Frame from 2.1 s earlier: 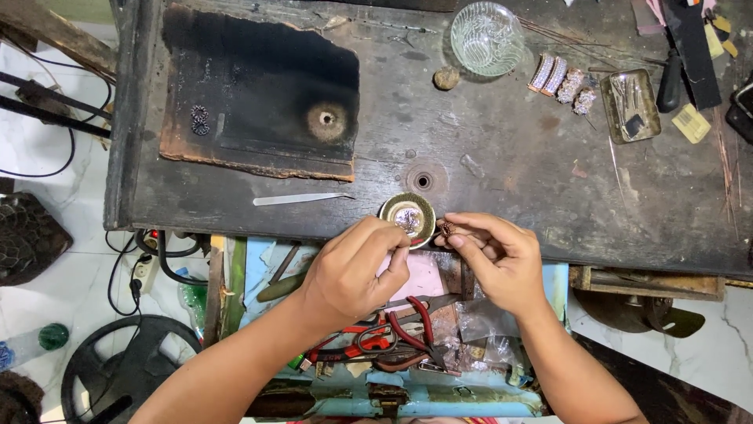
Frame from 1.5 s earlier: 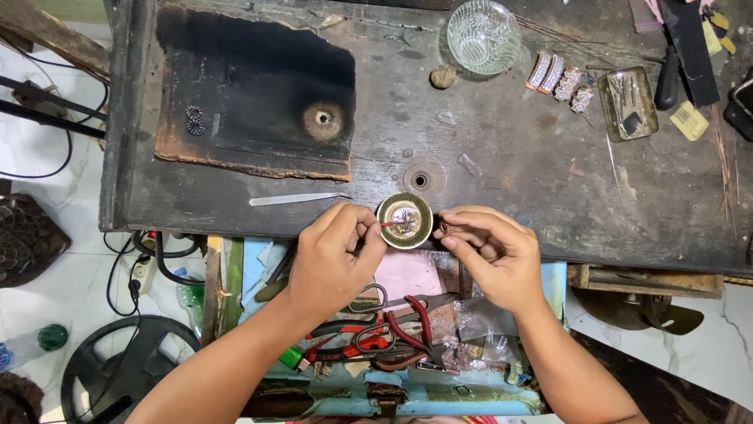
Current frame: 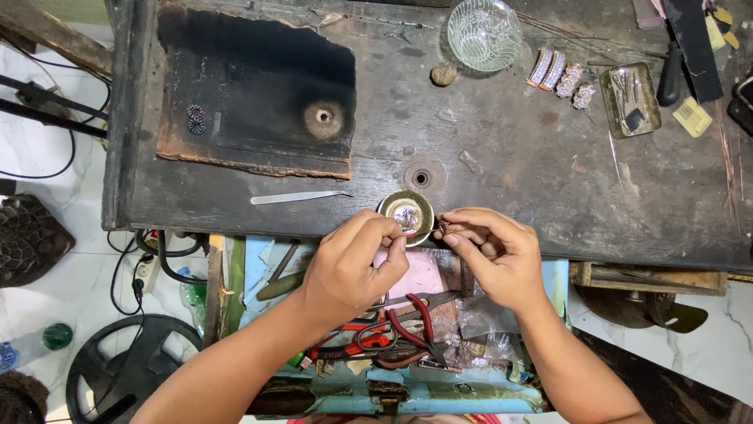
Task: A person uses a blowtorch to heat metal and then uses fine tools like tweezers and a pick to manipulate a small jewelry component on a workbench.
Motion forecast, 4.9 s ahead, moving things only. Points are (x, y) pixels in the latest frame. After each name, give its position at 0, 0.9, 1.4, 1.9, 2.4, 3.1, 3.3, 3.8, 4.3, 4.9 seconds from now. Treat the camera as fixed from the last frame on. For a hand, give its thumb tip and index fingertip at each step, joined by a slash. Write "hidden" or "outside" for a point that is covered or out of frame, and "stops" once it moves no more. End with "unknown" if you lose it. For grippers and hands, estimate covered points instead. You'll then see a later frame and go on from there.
small round ceramic cup: (406, 218) (406, 218) (406, 218) (406, 218) (406, 218) (406, 218) (406, 218) (406, 218) (406, 218) (465, 205)
thin red pick: (412, 234) (416, 236) (392, 224) (393, 228) (411, 232) (412, 231) (413, 232) (416, 237) (394, 218) (474, 183)
small copper jewelry piece: (445, 227) (444, 227) (445, 225) (445, 226) (444, 226) (444, 226) (445, 226) (445, 226) (448, 225) (550, 232)
left hand: (400, 237)/(400, 244) (402, 236)/(405, 243) (374, 224)/(373, 231) (374, 226)/(373, 235) (397, 233)/(398, 241) (398, 232)/(399, 238) (400, 232)/(401, 241) (403, 237)/(404, 244) (377, 227)/(376, 224) (465, 238)/(472, 181)
right hand: (447, 236)/(448, 218) (446, 231)/(443, 216) (452, 232)/(451, 218) (449, 234)/(449, 218) (448, 237)/(451, 218) (448, 235)/(451, 218) (448, 236)/(449, 217) (449, 235)/(449, 218) (449, 232)/(448, 215) (546, 242)/(556, 219)

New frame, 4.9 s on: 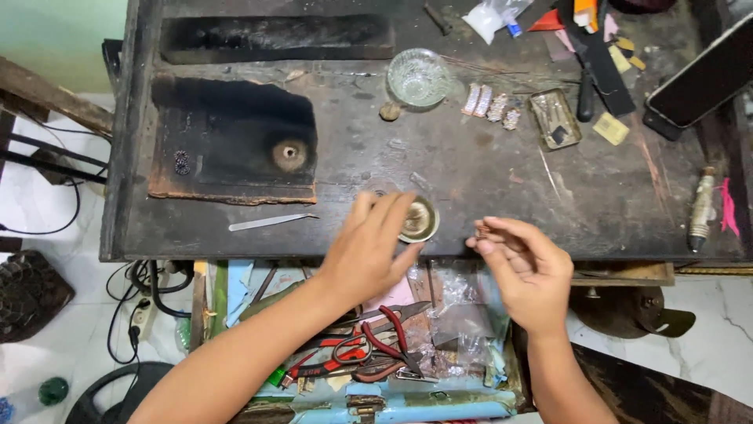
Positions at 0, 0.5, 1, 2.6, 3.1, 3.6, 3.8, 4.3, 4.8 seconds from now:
small round ceramic cup: (414, 218) (484, 173) stops
thin red pick: (422, 199) (477, 171) stops
small copper jewelry piece: (482, 232) (524, 239) (280, 155) (271, 161) stops
light blue tool drawer: (362, 336) (362, 336) (367, 330) (357, 289) stops
metal blowtorch with hose: hidden hidden hidden hidden hidden outside outside (348, 282) (359, 287)
green lighter: (279, 377) (279, 377) (279, 377) (279, 377) (279, 377) (279, 377) (279, 377) (274, 274) (236, 280)
left hand: (416, 246)/(414, 195) (454, 317)/(454, 267) (317, 402)/(314, 415) unknown
right hand: (482, 242)/(486, 221) (521, 249)/(526, 234) (292, 161)/(283, 151) (340, 296)/(333, 288) (336, 302)/(329, 292) (332, 310)/(328, 300) (287, 364)/(270, 324) (340, 322)/(331, 294) (362, 326)/(369, 286)

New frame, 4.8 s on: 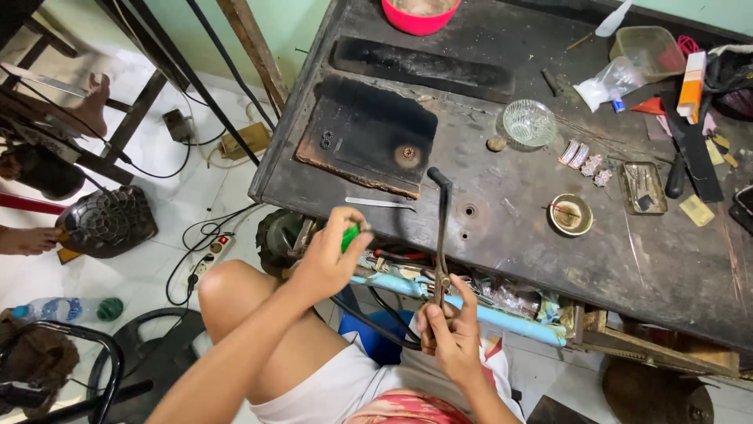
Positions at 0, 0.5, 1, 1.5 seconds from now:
metal blowtorch with hose: (440, 277) (428, 284) (427, 278) (389, 262)
green lighter: (351, 237) (423, 207) (407, 216) (351, 236)
left hand: (367, 236)/(362, 226) (420, 190)/(433, 212) (402, 196)/(417, 224) (387, 286)/(388, 276)
right hand: (434, 311)/(449, 278) (424, 308)/(441, 269) (419, 303)/(440, 260) (386, 288)/(404, 241)

